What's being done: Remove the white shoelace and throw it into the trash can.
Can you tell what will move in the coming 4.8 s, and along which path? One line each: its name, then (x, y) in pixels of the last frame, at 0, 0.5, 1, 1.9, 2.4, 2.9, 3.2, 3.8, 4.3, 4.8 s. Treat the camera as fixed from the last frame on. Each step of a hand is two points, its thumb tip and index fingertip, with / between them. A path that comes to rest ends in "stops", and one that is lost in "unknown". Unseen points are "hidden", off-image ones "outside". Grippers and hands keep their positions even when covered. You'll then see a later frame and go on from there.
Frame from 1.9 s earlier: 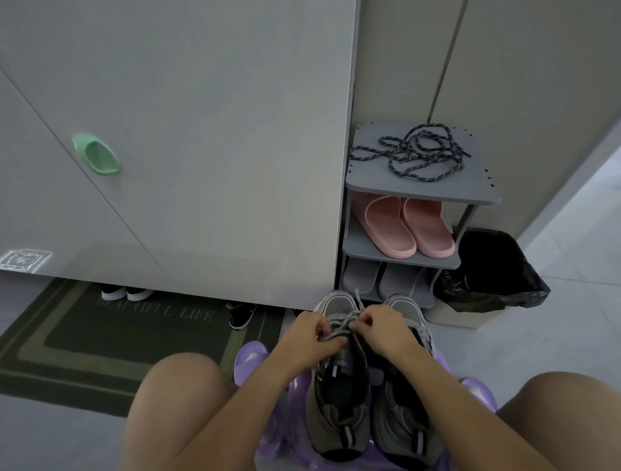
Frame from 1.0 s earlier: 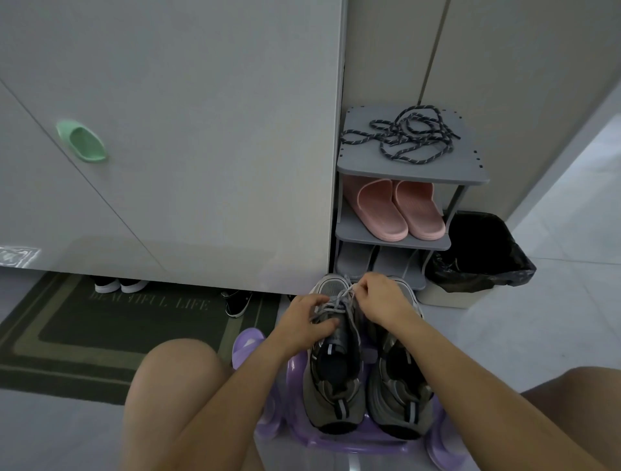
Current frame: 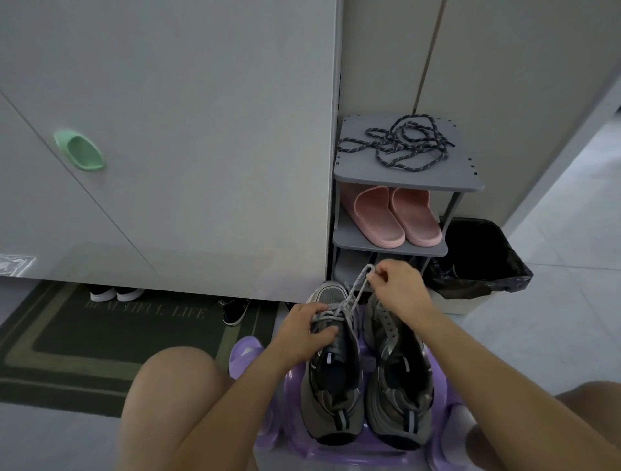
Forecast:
white shoelace: (349, 297) (349, 291) (350, 295) (342, 302) (341, 303) (350, 302) (339, 307) (345, 303) (339, 308) (339, 311)
right hand: (371, 272)/(379, 286) (366, 273)/(371, 289) (365, 286)/(374, 299) (347, 299)/(357, 315) (347, 314)/(351, 328) (365, 279)/(369, 294) (350, 309)/(353, 318) (371, 295)/(372, 301) (355, 305)/(363, 319) (349, 309)/(357, 322)

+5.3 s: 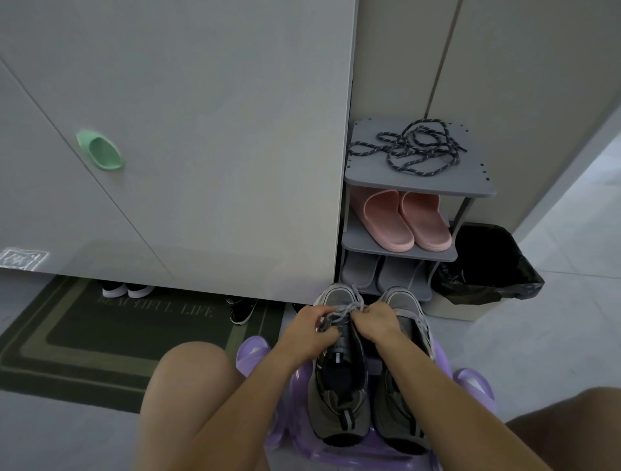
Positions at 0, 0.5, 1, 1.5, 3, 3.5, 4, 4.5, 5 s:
left hand: (338, 328)/(341, 307) (341, 331)/(342, 305) (347, 333)/(346, 319) (346, 312)/(345, 314) (327, 302)/(322, 309) (329, 310)/(323, 323) (332, 310)/(324, 317) (331, 308)/(321, 315) (331, 311)/(321, 320)
right hand: (356, 312)/(363, 324) (348, 323)/(353, 324) (355, 320)/(364, 326) (354, 318)/(359, 324) (349, 339)/(349, 323) (351, 336)/(349, 318) (354, 337)/(350, 320) stops

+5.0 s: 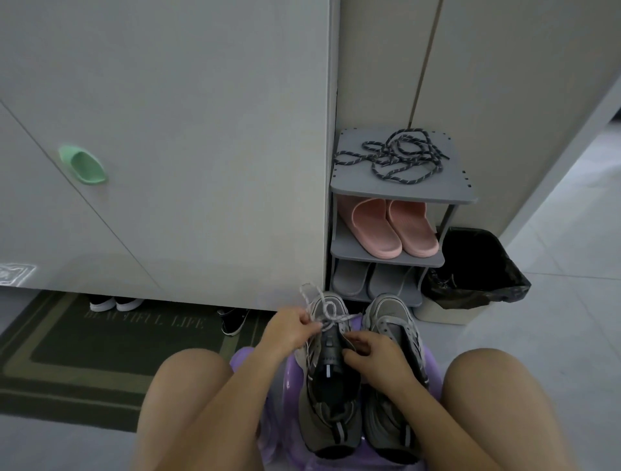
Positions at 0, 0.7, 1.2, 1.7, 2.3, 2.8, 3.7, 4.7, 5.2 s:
white shoelace: (327, 309) (325, 310) (318, 306) (314, 303) (315, 310) (333, 319) (330, 325) (333, 318) (333, 312)
left hand: (320, 320)/(309, 330) (315, 311)/(308, 324) (319, 317)/(308, 330) (318, 301)/(311, 314) (299, 308)/(298, 319) (316, 316)/(320, 309) (334, 335)/(329, 328) stops
right hand: (343, 351)/(342, 329) (344, 350)/(343, 329) (344, 351)/(341, 331) (344, 353)/(341, 331) (343, 350)/(340, 330) (357, 311)/(346, 300) (335, 315)/(339, 315) (348, 305)/(353, 311) (346, 295)/(351, 304)

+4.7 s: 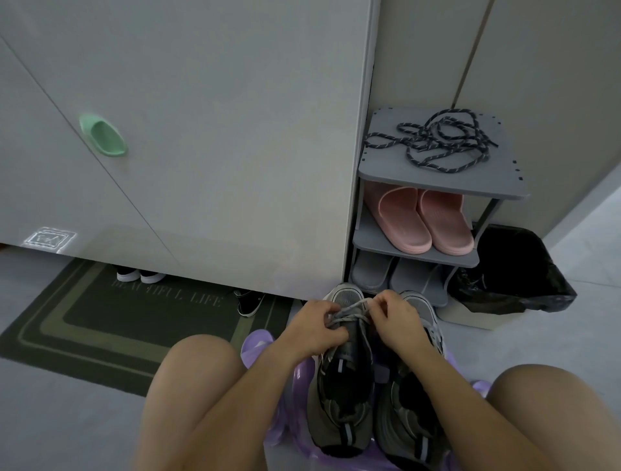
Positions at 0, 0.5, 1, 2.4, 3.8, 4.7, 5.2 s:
white shoelace: (350, 313) (351, 307) (356, 306) (365, 291) (352, 307) (343, 305) (330, 303)
left hand: (346, 330)/(344, 326) (346, 331)/(348, 325) (353, 330)/(353, 325) (355, 329)/(344, 302) (356, 331)/(345, 301) (341, 307)/(341, 305) (295, 257)/(300, 254)
right hand: (367, 301)/(372, 307) (367, 289)/(371, 300) (368, 295)/(372, 301) (377, 279)/(383, 293) (372, 309)/(375, 315) (348, 330)/(361, 331) (359, 340)/(358, 336)

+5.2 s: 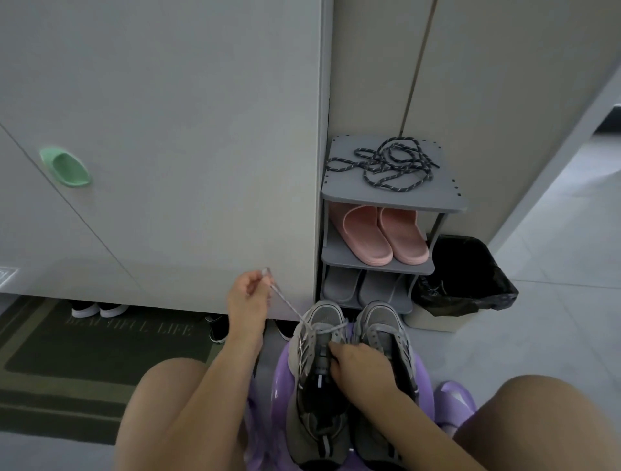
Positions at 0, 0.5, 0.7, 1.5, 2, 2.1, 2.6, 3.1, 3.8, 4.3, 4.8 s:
white shoelace: (303, 319) (279, 308) (282, 315) (292, 283) (299, 308) (297, 305) (296, 292) (291, 299) (292, 316) (300, 317) (301, 323)
left hand: (268, 277)/(271, 273) (236, 275)/(240, 274) (256, 283)/(259, 283) (312, 306)/(315, 311) (290, 278)/(295, 272) (289, 275)/(293, 270) (311, 311)/(305, 321) (278, 272)/(281, 266) (284, 298)/(284, 313) (299, 323)/(294, 330) (299, 327)/(294, 333)
right hand: (333, 352)/(332, 348) (319, 321)/(330, 326) (311, 329)/(306, 331) (285, 258)/(285, 258) (308, 331)/(305, 319) (303, 328)/(303, 325) (290, 270)/(297, 276) (305, 333)/(303, 323) (300, 304)/(302, 308) (302, 310)/(303, 312) (318, 333)/(318, 329)

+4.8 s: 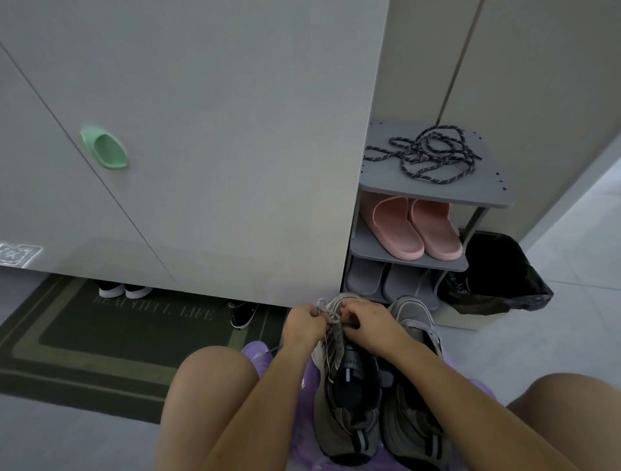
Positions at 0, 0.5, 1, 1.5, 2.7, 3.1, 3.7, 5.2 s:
white shoelace: (329, 315) (329, 314) (327, 312) (329, 309) (320, 187) (408, 205) (417, 37) (476, 190)
left hand: (326, 319)/(323, 325) (324, 318)/(322, 325) (323, 317)/(327, 317) (321, 310)/(326, 316) (285, 163)/(295, 168) (399, 209)/(405, 209) (403, 1)/(431, 5) (460, 175)/(467, 176)
right hand: (347, 326)/(347, 322) (345, 319)/(343, 313) (344, 319)/(344, 317) (344, 319)/(342, 311) (374, 251)/(373, 258) (431, 176)/(432, 189) (370, 307)/(378, 300) (508, 150)/(516, 180)

